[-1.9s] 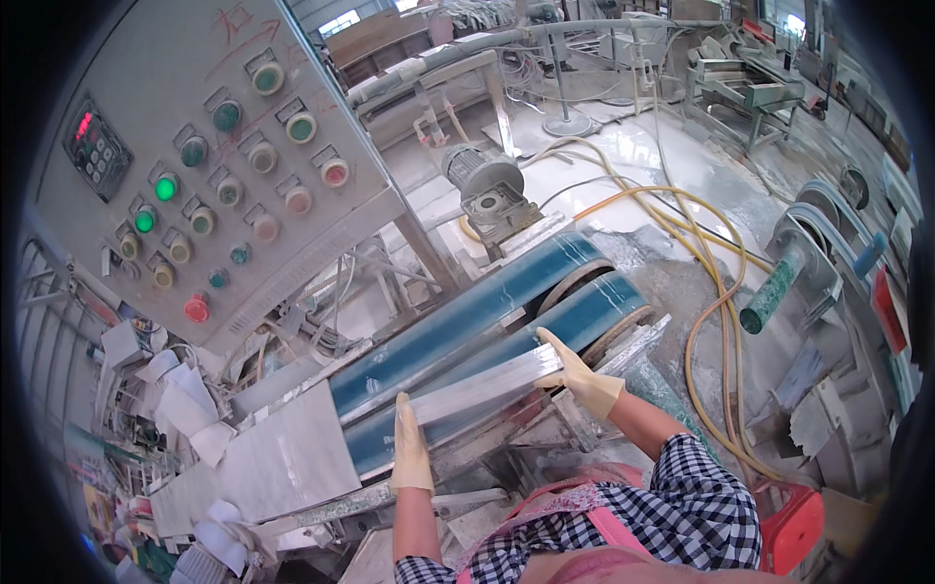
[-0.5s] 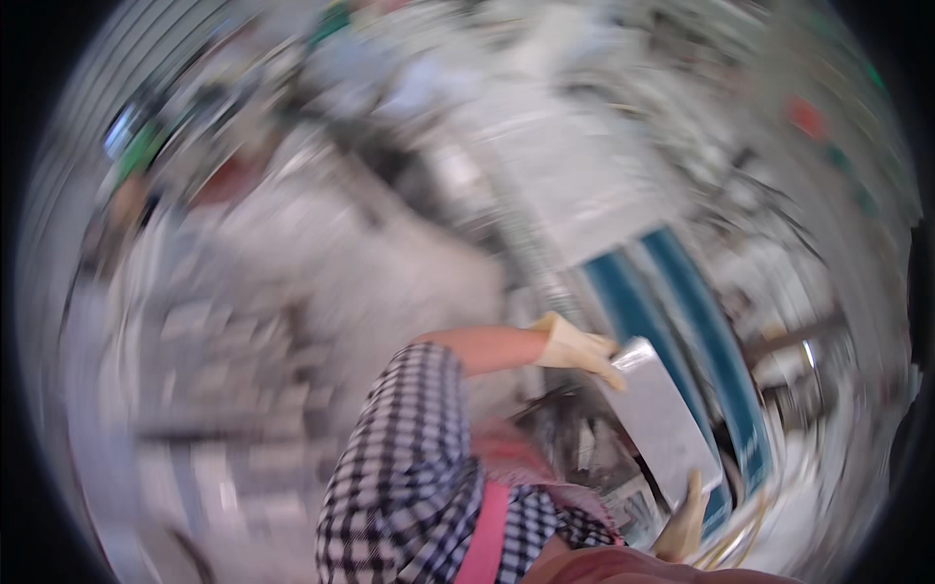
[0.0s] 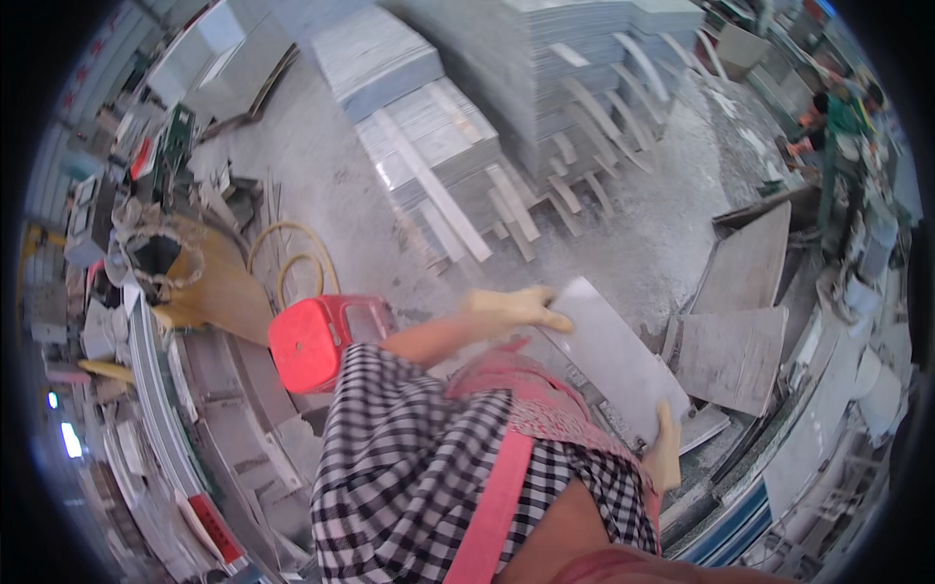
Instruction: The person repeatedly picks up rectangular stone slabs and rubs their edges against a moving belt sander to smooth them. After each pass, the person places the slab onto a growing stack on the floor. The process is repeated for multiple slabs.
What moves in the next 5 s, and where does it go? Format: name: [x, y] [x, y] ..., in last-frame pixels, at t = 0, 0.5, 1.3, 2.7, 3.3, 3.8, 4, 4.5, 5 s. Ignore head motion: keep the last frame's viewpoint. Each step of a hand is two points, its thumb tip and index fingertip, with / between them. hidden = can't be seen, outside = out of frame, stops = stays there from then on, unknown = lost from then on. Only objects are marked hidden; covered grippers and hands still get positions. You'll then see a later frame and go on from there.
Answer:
bundle of white marble slabs: [617, 359] [479, 193] [421, 97] [422, 99] [440, 90] stops
left hand: [566, 330]/[560, 304] [428, 234]/[422, 226] [385, 140]/[370, 124] [355, 129]/[362, 139] [368, 110]/[374, 122] [395, 163]/[402, 169] [408, 206]/[408, 213] [473, 251]/[469, 250] [538, 267]/[533, 271]
right hand: [659, 413]/[659, 396] [544, 175]/[544, 167] [471, 100]/[478, 78] [460, 69]/[464, 72] [615, 229]/[615, 231] [614, 385]/[612, 391] [623, 367]/[622, 373] [645, 378]/[641, 382] [608, 451]/[600, 453]

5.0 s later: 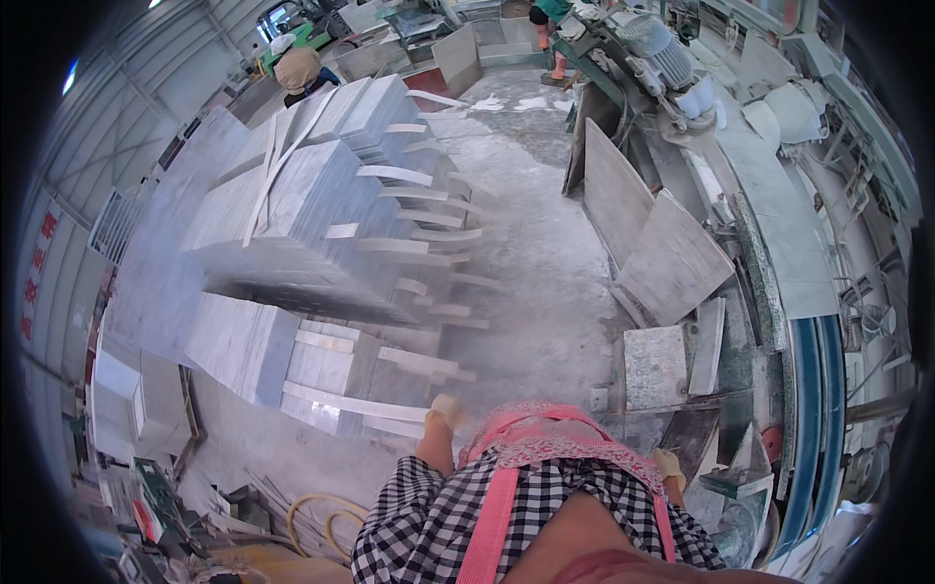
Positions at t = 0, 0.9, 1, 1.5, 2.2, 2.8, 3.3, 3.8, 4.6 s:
left hand: [461, 402]/[462, 406] [485, 316]/[484, 320] [492, 305]/[493, 310] [522, 291]/[520, 297] [549, 263]/[543, 269] [699, 206]/[699, 212] [801, 243]/[804, 235] [800, 254]/[804, 244] [801, 261]/[808, 249]
right hand: [654, 447]/[650, 452] [663, 366]/[671, 365] [663, 344]/[668, 345] [659, 426]/[659, 432] [687, 406]/[689, 412] [683, 459]/[673, 461] [804, 418]/[791, 419] [827, 333]/[836, 345] [824, 315]/[834, 317]

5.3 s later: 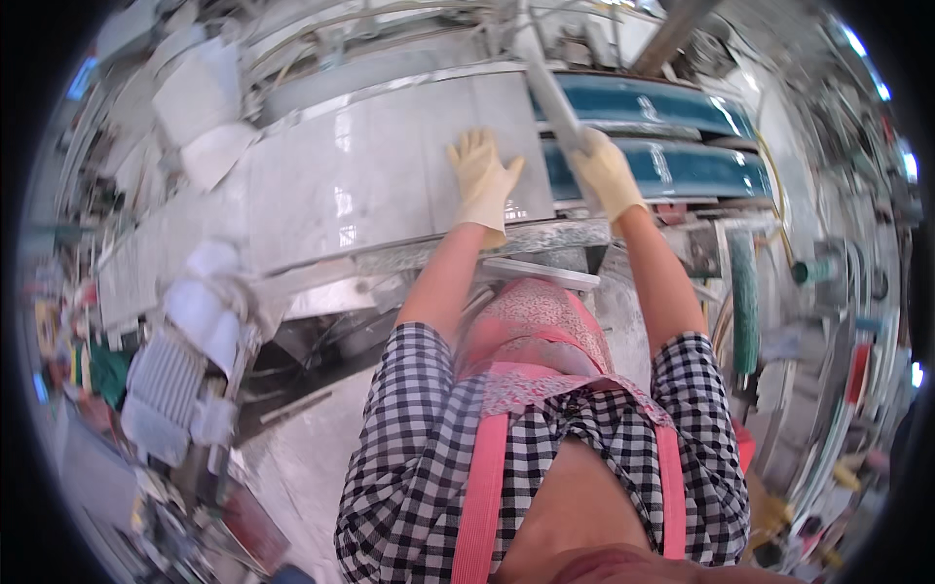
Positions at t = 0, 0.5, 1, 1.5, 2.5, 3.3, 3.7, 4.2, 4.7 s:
bundle of white marble slabs: [557, 117] [552, 116] [548, 122] [504, 113] [502, 113] [503, 112] [509, 110] [514, 111] [519, 113]
white marble slab: [511, 146] [507, 149] [476, 140] [497, 117] hidden hidden hidden hidden hidden
white marble slab: [392, 164] [392, 164] [392, 164] [392, 164] [392, 164] [405, 160] [412, 143] [506, 116] hidden
white marble slab: hidden hidden hidden [330, 184] [330, 184] [330, 184] [330, 184] [330, 184] [374, 171]
left hand: [523, 159]/[491, 133] [538, 146]/[501, 100] [477, 122]/[479, 122] [504, 121]/[487, 117] [431, 135]/[433, 127] [438, 155]/[404, 133] [429, 144]/[421, 131] [485, 120]/[497, 118] [400, 160]/[378, 147]
right hand: [576, 146]/[579, 131] [572, 156]/[569, 141] [561, 148]/[559, 132] [516, 164]/[524, 136] [524, 164]/[528, 142] [525, 163]/[537, 136] [533, 159]/[540, 146] [527, 160]/[549, 139] [537, 159]/[550, 140]

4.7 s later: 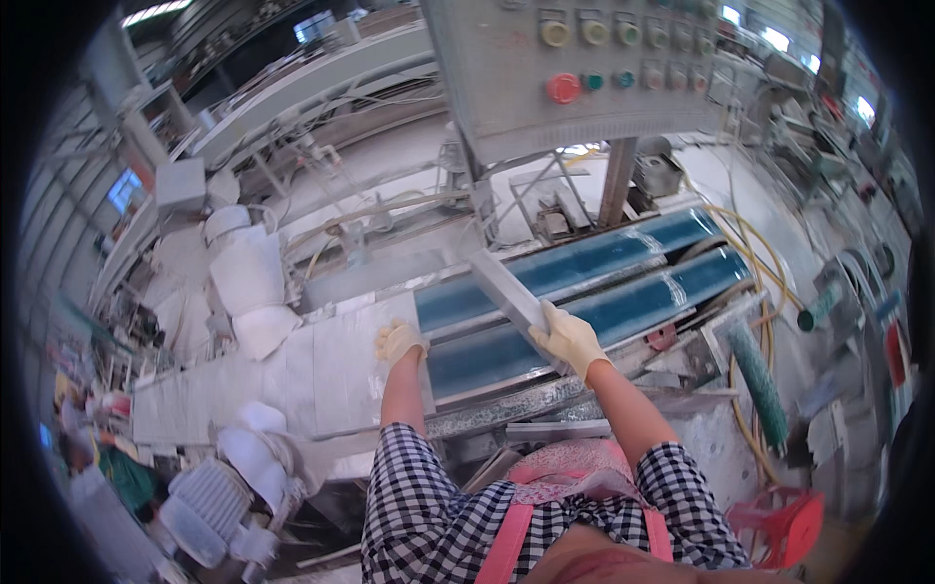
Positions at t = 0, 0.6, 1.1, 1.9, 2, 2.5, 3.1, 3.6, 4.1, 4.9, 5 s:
bundle of white marble slabs: [510, 295] [513, 290] [515, 289] [519, 303] [519, 322] [522, 335] [522, 334] [519, 332] [531, 328] [673, 496] [684, 520]
white marble slab: [403, 355] [454, 333] hidden hidden hidden hidden hidden hidden hidden hidden hidden
left hand: [423, 344]/[403, 334] [410, 316]/[416, 316] [445, 298]/[437, 274] [488, 304]/[491, 280] [482, 334]/[476, 305] [441, 362]/[439, 335] [456, 365]/[446, 337] [468, 369]/[431, 338] [476, 366]/[455, 337] [651, 453]/[657, 449] [681, 482]/[689, 477]
right hand: [532, 330]/[541, 310] [524, 326]/[537, 316] [539, 340]/[545, 319] [552, 340]/[551, 313] [558, 345]/[546, 316] [577, 335]/[591, 275] [572, 344]/[581, 304] [571, 341]/[584, 304] [575, 341]/[596, 311] [689, 530]/[680, 533] [681, 564]/[674, 564]

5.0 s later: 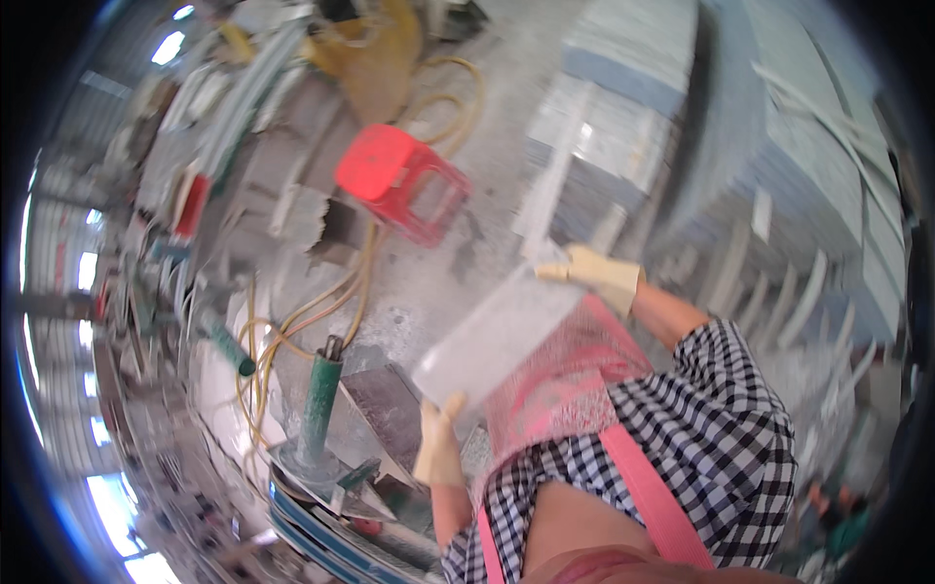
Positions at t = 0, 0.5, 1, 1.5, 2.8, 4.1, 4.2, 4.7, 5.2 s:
bundle of white marble slabs: [497, 336] [589, 202] [608, 113] [616, 90] [645, 112] [667, 143] stops
left hand: [467, 397]/[451, 376] [527, 203]/[525, 192] [555, 108]/[551, 103] [563, 85]/[557, 72] [585, 76]/[578, 83] [620, 104]/[612, 118] [619, 105]/[609, 118] [611, 177]/[608, 184] [624, 226]/[623, 227]
right hand: [543, 278]/[545, 277] [655, 197]/[653, 206] [661, 116]/[662, 128] [653, 104]/[670, 104] [685, 127]/[682, 137] [603, 466]/[597, 464] [599, 470]/[592, 468] [566, 484]/[562, 477] [542, 495]/[538, 490]

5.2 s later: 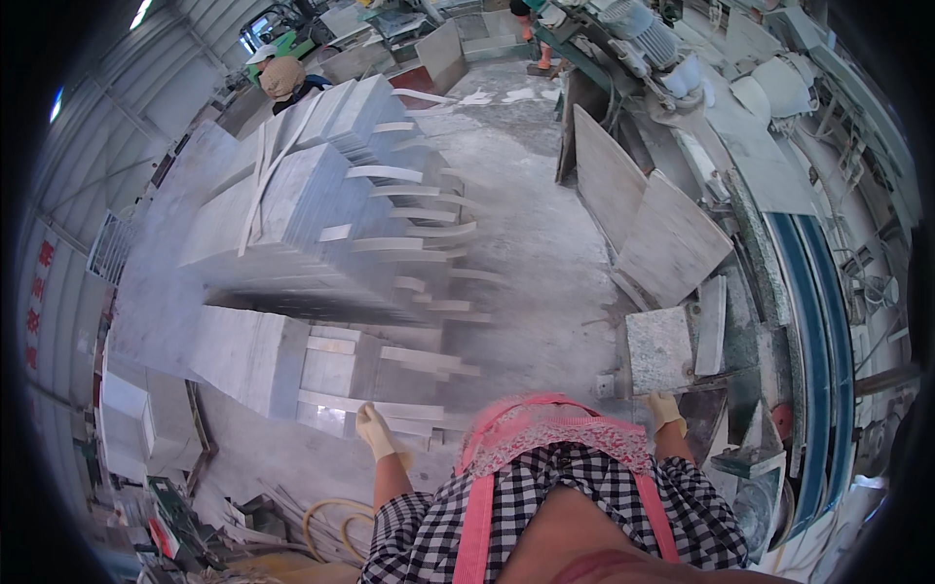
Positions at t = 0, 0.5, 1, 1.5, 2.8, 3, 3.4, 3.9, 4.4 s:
left hand: [367, 404]/[370, 403] [473, 343]/[474, 341] [500, 296]/[497, 301] [508, 273]/[505, 282] [615, 205]/[615, 210] [667, 189]/[670, 195] [738, 173]/[737, 167] [757, 172]/[756, 164] [757, 178]/[755, 163]
right hand: [649, 390]/[646, 395] [666, 420]/[661, 421] [677, 392]/[680, 391] [662, 297]/[673, 292] [645, 444]/[645, 442] [666, 457]/[662, 450] [810, 347]/[798, 350] [804, 258]/[812, 265] [813, 243]/[812, 260]

